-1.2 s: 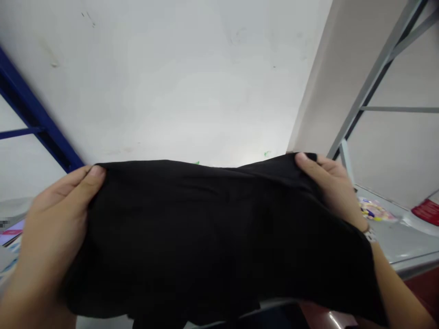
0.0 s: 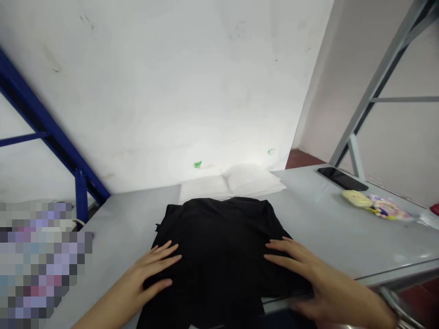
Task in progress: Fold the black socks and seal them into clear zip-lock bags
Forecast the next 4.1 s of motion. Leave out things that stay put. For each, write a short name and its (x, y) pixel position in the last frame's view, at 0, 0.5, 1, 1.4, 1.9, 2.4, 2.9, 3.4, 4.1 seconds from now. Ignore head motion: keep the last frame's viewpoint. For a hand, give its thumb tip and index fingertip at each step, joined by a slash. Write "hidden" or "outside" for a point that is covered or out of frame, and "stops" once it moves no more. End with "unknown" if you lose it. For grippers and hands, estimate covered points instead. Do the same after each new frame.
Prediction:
large black cloth: (218, 258) (217, 257) (218, 258) (218, 258) (218, 260) (211, 270) (215, 262) stops
black sock: hidden hidden hidden hidden hidden (213, 213) (204, 203) (209, 200) (246, 180)
left hand: (171, 279)/(182, 256) (160, 248)/(163, 249) (181, 224)/(178, 215) (173, 254)/(177, 257) (213, 246)/(210, 237) (203, 201)/(212, 206) (202, 205)/(204, 201) (205, 212)/(208, 195) (201, 197)/(203, 193)
right hand: (293, 298)/(267, 256) (287, 232)/(281, 230) (267, 215)/(262, 200) (290, 236)/(278, 235) (281, 243)/(273, 232) (229, 207)/(228, 202) (214, 209)/(213, 180) (216, 209)/(212, 208) (244, 184)/(242, 181)

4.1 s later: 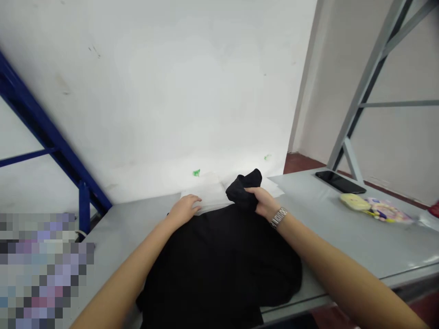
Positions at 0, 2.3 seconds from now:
clear zip-lock bag: (207, 196) (198, 198)
left hand: (200, 206)/(202, 201) (178, 204)/(182, 203)

